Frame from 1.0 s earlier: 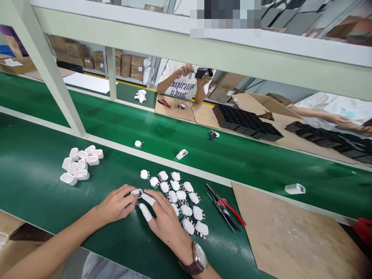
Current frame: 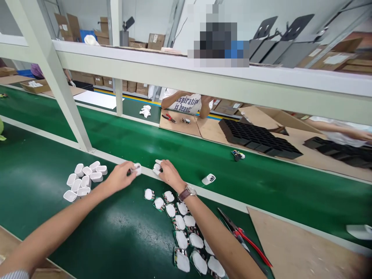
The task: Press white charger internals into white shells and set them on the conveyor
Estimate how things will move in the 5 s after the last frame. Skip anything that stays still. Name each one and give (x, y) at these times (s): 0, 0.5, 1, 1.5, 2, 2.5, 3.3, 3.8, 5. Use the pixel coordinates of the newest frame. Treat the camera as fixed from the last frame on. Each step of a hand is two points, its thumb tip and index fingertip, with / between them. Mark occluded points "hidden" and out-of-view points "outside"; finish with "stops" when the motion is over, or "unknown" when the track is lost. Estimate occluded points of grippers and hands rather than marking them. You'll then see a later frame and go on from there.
white charger shell: (136, 169) (156, 174) stops
white charger shell: (102, 170) (102, 170) (103, 170) (131, 208) (134, 218) stops
white-capped charger internals: (157, 168) (145, 219) (145, 223) (144, 223) (144, 225) (152, 226) (143, 220) stops
left hand: (136, 172)/(135, 173) (118, 161)/(116, 156) (104, 172)/(103, 168) (135, 206)/(132, 207) (134, 226)/(144, 210) (138, 222)/(142, 213) (135, 222)/(140, 199) (135, 222)/(141, 199) (137, 223)/(142, 201)
right hand: (156, 170)/(155, 165) (158, 230)/(151, 225) (155, 236)/(145, 228) (153, 238)/(146, 227) (150, 232)/(147, 217) (158, 233)/(154, 219) (154, 232)/(143, 217) (151, 229)/(142, 220) (150, 230)/(142, 224)

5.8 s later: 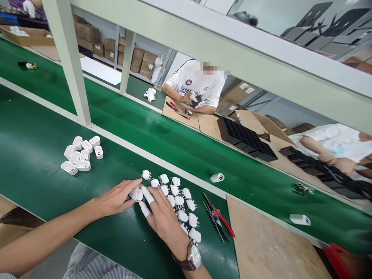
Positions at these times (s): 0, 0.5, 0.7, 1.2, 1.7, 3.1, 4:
white charger shell: (135, 194) (136, 195) (138, 195) (137, 194) (143, 197) (142, 131) (242, 180)
white charger shell: (99, 153) (99, 153) (99, 153) (99, 153) (99, 153) hidden (128, 185)
left hand: (134, 199)/(142, 181) (131, 200)/(140, 175) (131, 200)/(140, 175) (130, 200)/(140, 174) (134, 197)/(139, 190) (138, 135)/(136, 135) (127, 188)/(127, 191)
right hand: (147, 203)/(140, 194) (142, 202)/(134, 192) (141, 202)/(132, 195) (141, 200)/(134, 197) (144, 201)/(141, 190) (165, 199)/(159, 196) (153, 206)/(147, 192)

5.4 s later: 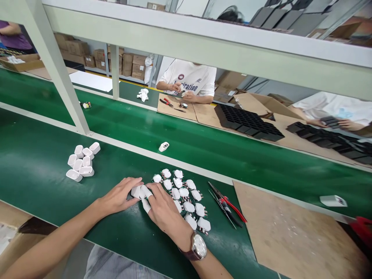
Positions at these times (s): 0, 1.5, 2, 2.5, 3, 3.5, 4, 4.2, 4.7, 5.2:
white charger shell: (136, 191) (155, 198) (157, 197) (152, 131) (252, 170) stops
white charger shell: (95, 147) (95, 147) (95, 147) (95, 147) (95, 145) (138, 187) (139, 190) (137, 191) (142, 188) (141, 193)
white-capped charger internals: (157, 178) (157, 178) (157, 178) (157, 178) (145, 189) (150, 199) (151, 195) (149, 194) (157, 195) (148, 195)
left hand: (137, 197)/(143, 178) (145, 190)/(142, 193) (148, 187)/(146, 190) (134, 138)/(134, 133) (98, 149)/(99, 144) (144, 199)/(146, 181) (140, 200)/(145, 179) (137, 196)/(147, 182) (140, 194)/(146, 181) (141, 198)/(148, 179)
right hand: (153, 201)/(144, 200) (150, 207)/(155, 186) (157, 206)/(160, 186) (176, 197)/(169, 186) (150, 193)/(146, 192) (152, 210)/(152, 195) (156, 200)/(152, 189) (155, 199)/(151, 188) (159, 201)/(158, 188) (154, 203)/(149, 190)

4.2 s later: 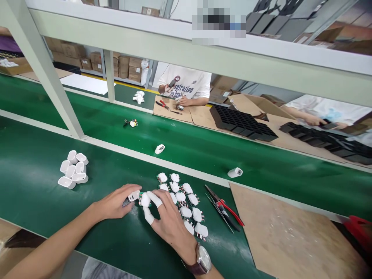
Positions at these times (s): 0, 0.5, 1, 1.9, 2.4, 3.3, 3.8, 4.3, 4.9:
white charger shell: (133, 197) (138, 194) (136, 200) (138, 200) (138, 202) (139, 199) (141, 201) (140, 202) (138, 200)
white-capped charger internals: (145, 200) (153, 201) (144, 202) (142, 201) hidden hidden hidden hidden hidden
metal tweezers: (220, 214) (220, 214) (220, 214) (220, 214) (220, 214) (214, 200) (189, 211) (160, 194) (155, 204)
right hand: (151, 205)/(147, 194) (155, 208)/(153, 195) (150, 210)/(144, 196) (148, 210)/(141, 197) (142, 208)/(136, 199) (220, 210)/(211, 202) (194, 214)/(187, 211) (157, 185)/(156, 188) (166, 213)/(155, 210)

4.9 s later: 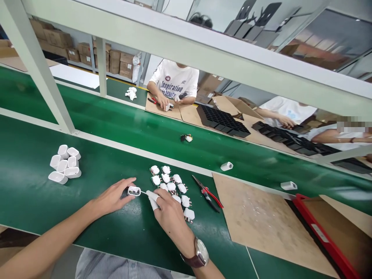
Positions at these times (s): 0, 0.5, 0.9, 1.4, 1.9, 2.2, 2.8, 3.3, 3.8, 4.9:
white charger shell: (134, 191) (134, 191) (134, 191) (138, 191) (160, 195) (152, 182) (145, 138) (232, 160) stops
white charger shell: (58, 177) (58, 177) (58, 177) (58, 177) (58, 177) (58, 177) (58, 177) (61, 177) (111, 177) (121, 184)
white-capped charger internals: (155, 170) (155, 170) (155, 170) (155, 170) (155, 170) (155, 170) (155, 170) (148, 166) (133, 181) (130, 185)
metal tweezers: (149, 195) (144, 192) (143, 191) (180, 184) (187, 190) (191, 193) (199, 199) stops
left hand: (133, 195)/(137, 179) (133, 195)/(137, 179) (133, 196)/(136, 179) (129, 199)/(136, 194) (135, 204)/(143, 194) (131, 174)/(130, 174) (133, 138)/(131, 136) (71, 172)/(66, 167) (111, 180)/(109, 183) (126, 191)/(130, 172)
right hand: (159, 202)/(149, 200) (154, 199)/(145, 200) (151, 195)/(146, 201) (182, 189)/(173, 178) (198, 193)/(195, 185) (199, 202)/(191, 189) (189, 206)/(180, 199) (148, 169)/(145, 171) (142, 189)/(133, 182) (139, 193)/(130, 184)

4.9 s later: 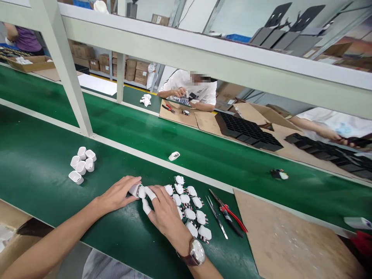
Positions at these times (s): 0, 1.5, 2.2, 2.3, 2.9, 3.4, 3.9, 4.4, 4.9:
white charger shell: (135, 190) (157, 189) (173, 147) stops
white charger shell: (76, 177) (76, 177) (76, 177) (76, 177) (76, 177) (80, 182) (137, 186) (138, 190) (138, 194)
white-capped charger internals: (71, 115) (71, 115) (116, 132) (120, 133) (142, 184) (143, 188) (151, 191) (149, 190) (145, 196)
left hand: (137, 197)/(142, 178) (139, 191)/(139, 194) (125, 133)/(123, 129) (124, 135)/(123, 132) (106, 160)/(107, 149) (86, 186)/(84, 185) (134, 192)/(140, 180) (139, 203)/(143, 179) (141, 201)/(144, 186)
right hand: (150, 201)/(142, 191) (186, 201)/(180, 192) (162, 202)/(158, 192) (162, 200)/(156, 194) (148, 194)/(148, 186) (152, 200)/(145, 190) (155, 196)/(153, 188) (152, 197)/(152, 184) (149, 205)/(148, 190)

